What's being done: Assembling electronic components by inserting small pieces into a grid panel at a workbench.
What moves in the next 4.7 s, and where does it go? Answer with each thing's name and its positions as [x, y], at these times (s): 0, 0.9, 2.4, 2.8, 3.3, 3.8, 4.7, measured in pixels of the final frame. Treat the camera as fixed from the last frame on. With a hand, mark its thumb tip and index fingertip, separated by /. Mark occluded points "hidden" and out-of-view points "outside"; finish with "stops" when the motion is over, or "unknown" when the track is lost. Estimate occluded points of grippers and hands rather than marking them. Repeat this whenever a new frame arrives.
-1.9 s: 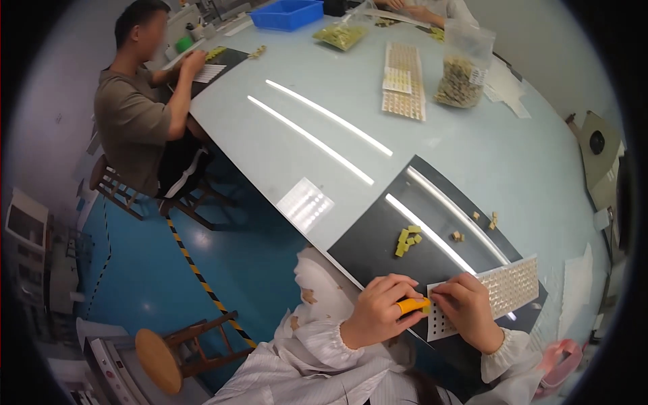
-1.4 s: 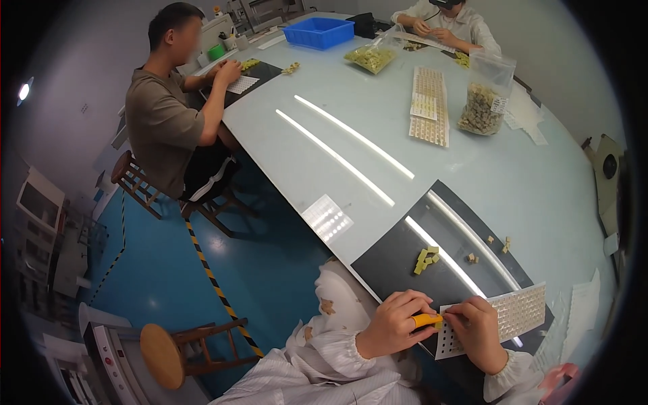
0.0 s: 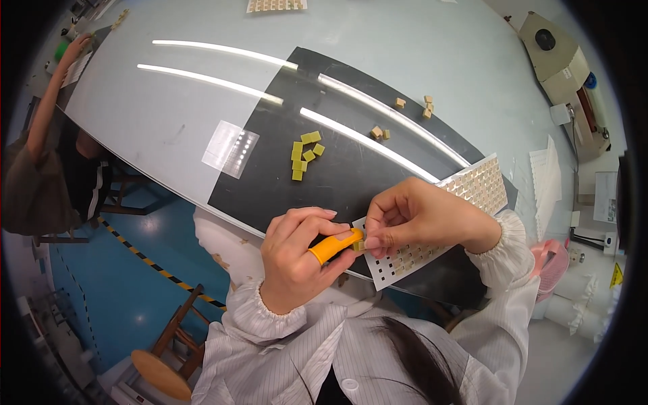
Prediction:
yellow-green block stack: [358, 245] [358, 248] [373, 231] [366, 238] [356, 247] stops
left hand: [349, 249]/[345, 235] [351, 250]/[347, 235] [366, 245]/[361, 229] [352, 243]/[348, 231] [344, 250]/[341, 240] [347, 248]/[343, 235] [349, 248]/[344, 235]
right hand: [367, 248]/[373, 246] [364, 250]/[370, 246] [374, 244]/[387, 234] [357, 243]/[374, 236] [378, 227]/[386, 219] [380, 230]/[383, 220] [366, 242]/[374, 247]

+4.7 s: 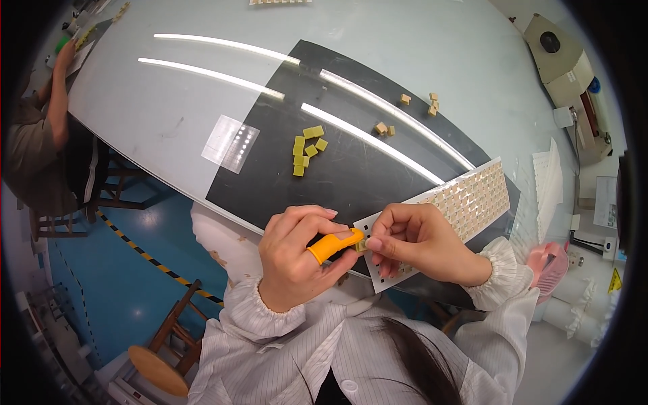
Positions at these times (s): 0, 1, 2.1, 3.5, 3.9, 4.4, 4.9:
white sheet of gold adhesive pieces: [441, 214] [441, 214] [446, 235] [422, 211] stops
yellow-green block stack: [359, 246] hidden [338, 236] [361, 229] [363, 230] [364, 235] [357, 234]
yellow-green block stack: [311, 151] [311, 151] [311, 151] hidden hidden [320, 159] [368, 233]
left hand: [351, 247]/[347, 235] [349, 248]/[346, 235] [339, 244]/[328, 229] [358, 237]/[344, 225] [360, 240]/[346, 225] [359, 242]/[346, 229] [347, 241]/[342, 225]
right hand: [370, 242]/[377, 248] [358, 249]/[372, 249] [395, 230]/[415, 210] [341, 162]/[333, 148] [329, 165]/[328, 148] [332, 172]/[328, 156] [378, 242]/[373, 225]

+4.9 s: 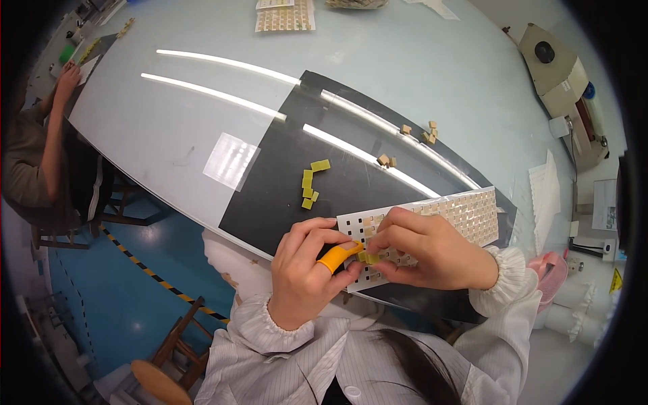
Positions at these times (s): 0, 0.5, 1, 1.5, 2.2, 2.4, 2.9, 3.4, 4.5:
right hand: [381, 265]/[376, 250] [373, 267]/[368, 249] [371, 270]/[368, 250] [374, 268]/[368, 251] [387, 228]/[389, 221] [384, 229]/[386, 221] [377, 230]/[378, 217] [372, 229]/[374, 221] [378, 264]/[382, 257]

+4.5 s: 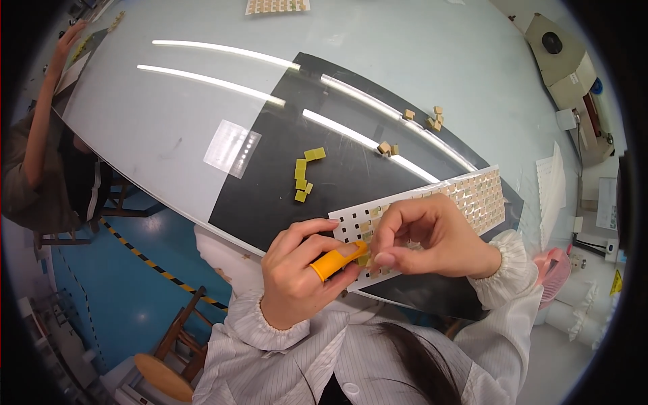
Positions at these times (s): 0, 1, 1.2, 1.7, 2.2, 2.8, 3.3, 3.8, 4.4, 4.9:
right hand: [377, 262]/[382, 254] [371, 259]/[376, 260] [372, 259]/[375, 261] [372, 264]/[375, 262] [371, 263]/[374, 261] [373, 266]/[375, 263] [364, 258]/[373, 246] [377, 260]/[386, 242] [381, 251]/[390, 242] [379, 249]/[391, 240]

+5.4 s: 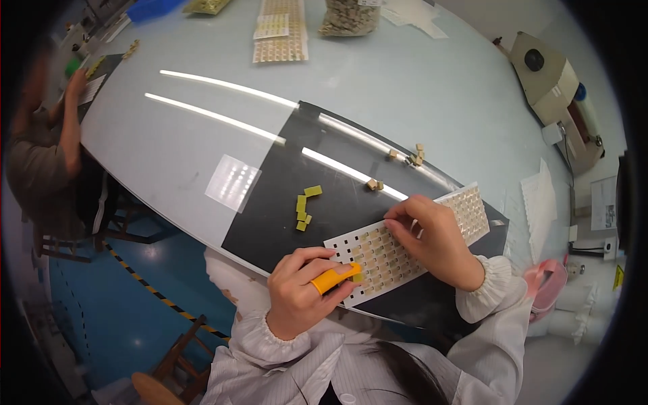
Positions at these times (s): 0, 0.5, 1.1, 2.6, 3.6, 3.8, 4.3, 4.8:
right hand: [388, 229]/[392, 221] [378, 246]/[380, 238] [372, 276]/[373, 278] [365, 287]/[374, 282] [371, 262]/[376, 255] [370, 278]/[375, 278] [368, 287]/[372, 281] [367, 286]/[373, 280]

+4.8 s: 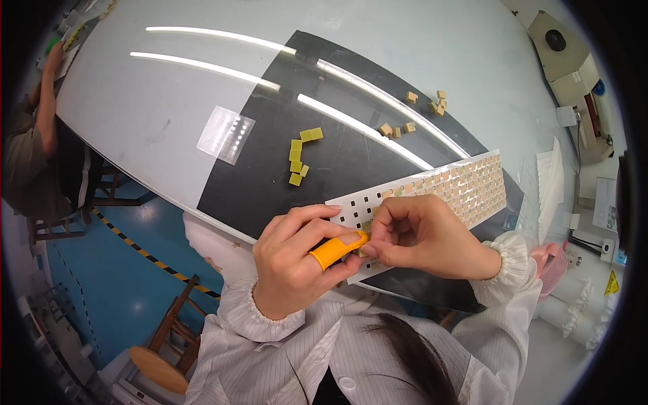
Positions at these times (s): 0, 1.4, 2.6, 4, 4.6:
right hand: [369, 255]/[376, 247] [384, 223]/[387, 208] [383, 216]/[391, 207] [368, 252]/[372, 252] [392, 214]/[398, 204]

